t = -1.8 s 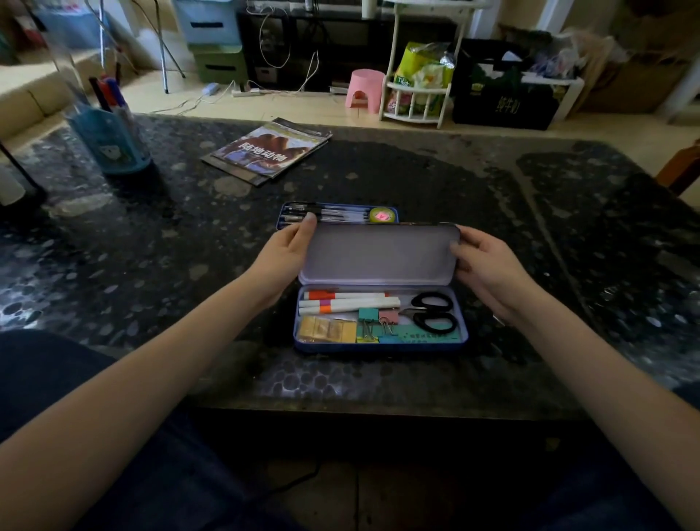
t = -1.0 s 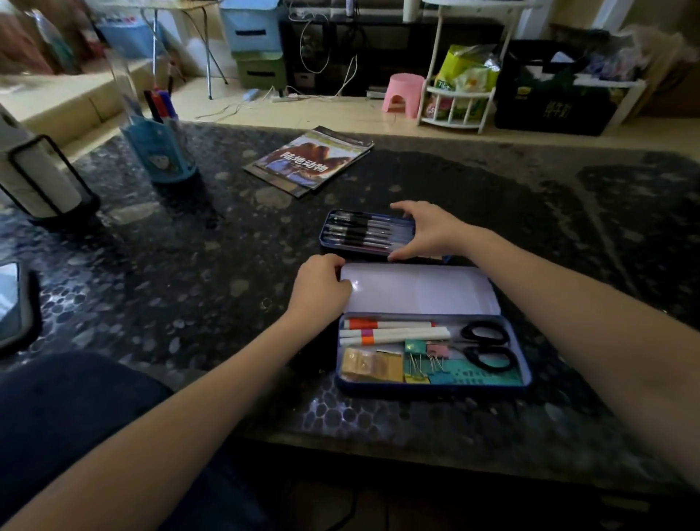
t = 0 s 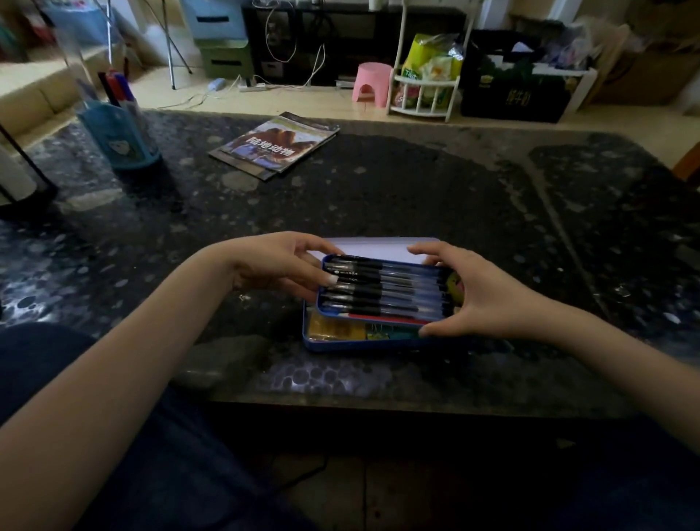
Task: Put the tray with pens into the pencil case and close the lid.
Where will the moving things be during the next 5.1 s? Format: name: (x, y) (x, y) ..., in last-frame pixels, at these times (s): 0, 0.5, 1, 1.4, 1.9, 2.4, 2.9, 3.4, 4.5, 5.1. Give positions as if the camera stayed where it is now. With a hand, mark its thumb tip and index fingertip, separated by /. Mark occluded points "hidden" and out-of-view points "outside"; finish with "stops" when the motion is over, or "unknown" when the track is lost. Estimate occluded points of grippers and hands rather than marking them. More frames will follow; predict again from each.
blue tray with pens: (394, 292) (389, 308) (389, 312) stops
left hand: (333, 283)/(349, 262) (332, 259)/(339, 275) (325, 277)/(331, 273) (327, 298)/(340, 280) (329, 284)/(337, 280) (326, 292)/(338, 281) (331, 291)/(343, 279) (331, 286)/(340, 279) (323, 287)/(335, 279) (322, 284)/(335, 282)
right hand: (417, 330)/(405, 248) (409, 346)/(395, 258) (407, 347)/(393, 264) (407, 344)/(392, 263) (405, 346)/(392, 269) (415, 289)/(407, 287) (413, 289)/(411, 285) (418, 290)/(417, 288) (416, 296)/(412, 290) (420, 296)/(408, 285)

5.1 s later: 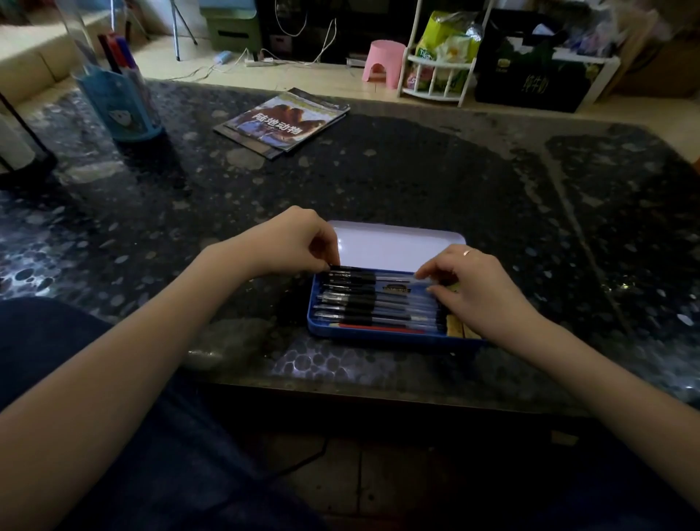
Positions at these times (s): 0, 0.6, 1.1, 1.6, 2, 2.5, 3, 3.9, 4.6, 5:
left hand: (327, 268)/(340, 266) (326, 269)/(344, 263) (334, 272)/(344, 264) (333, 279)/(344, 266) (330, 275)/(344, 265) (339, 276)/(347, 267) (337, 282)/(349, 268) (336, 281)/(348, 269) (337, 288)/(352, 269) (337, 287)/(352, 268)
right hand: (426, 284)/(415, 273) (418, 283)/(414, 277) (417, 285)/(417, 281) (418, 287)/(413, 286) (418, 295)/(414, 294) (415, 292)/(414, 288) (418, 298)/(416, 296) (418, 295)/(420, 291) (414, 301)/(420, 297) (413, 304)/(410, 304)

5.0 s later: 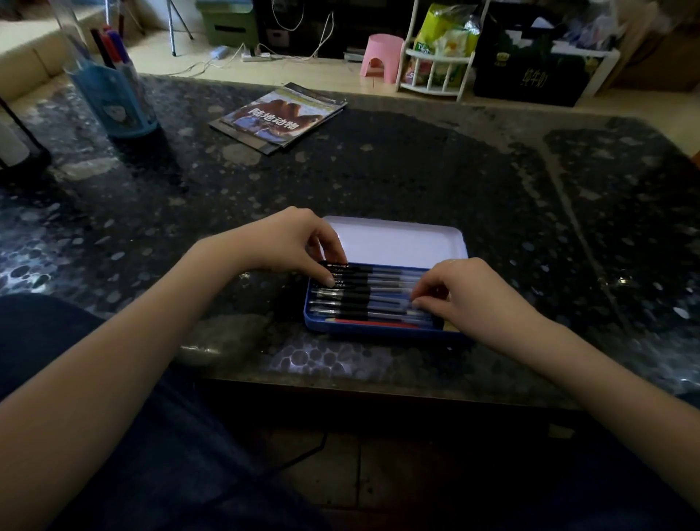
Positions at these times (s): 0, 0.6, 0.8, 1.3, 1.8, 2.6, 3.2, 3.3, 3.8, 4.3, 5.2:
left hand: (334, 282)/(348, 264) (335, 283)/(349, 264) (335, 283)/(349, 263) (335, 282)/(348, 263) (333, 282)/(348, 262) (338, 287)/(353, 264) (340, 287)/(354, 264) (339, 287)/(353, 264) (336, 289)/(351, 265) (336, 287)/(351, 264) (337, 297)/(359, 264)
right hand: (410, 299)/(407, 299) (409, 302)/(406, 292) (409, 302)/(409, 292) (408, 302)/(402, 292) (413, 299)/(397, 299) (396, 312)/(403, 305) (393, 316)/(408, 309) (393, 316)/(408, 308) (397, 302)/(401, 299) (395, 306)/(400, 297) (398, 308)/(407, 307)

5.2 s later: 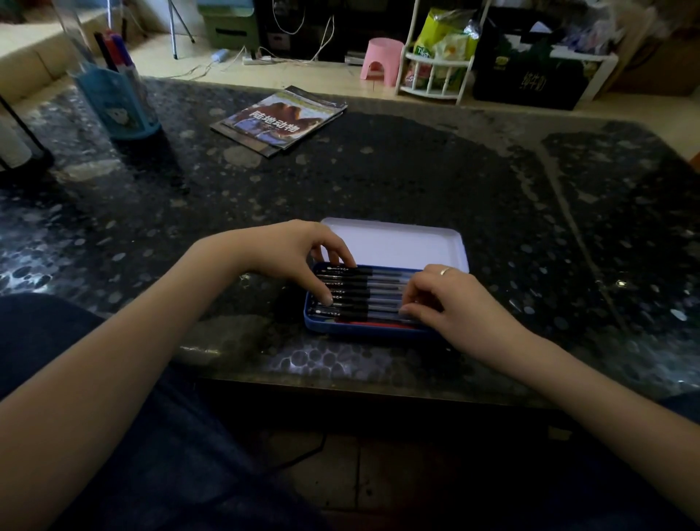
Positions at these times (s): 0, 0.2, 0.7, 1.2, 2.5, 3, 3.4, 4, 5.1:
blue tin pencil case: (392, 284) (392, 284) (392, 284) (392, 284) (395, 294) (394, 300) (398, 301) (289, 213) (165, 151)
left hand: (336, 298)/(359, 265) (335, 299)/(360, 265) (333, 301)/(361, 264) (333, 309)/(364, 264) (316, 186)/(334, 213) (385, 264)/(382, 249) (395, 337)/(399, 254) (293, 240)/(289, 185) (177, 170)/(162, 128)
right hand: (398, 309)/(406, 308) (396, 311)/(406, 307) (398, 317)/(407, 315) (396, 317)/(406, 314) (509, 206)/(478, 228) (418, 262)/(427, 255) (391, 340)/(395, 256) (295, 232)/(292, 182) (175, 167)/(167, 128)

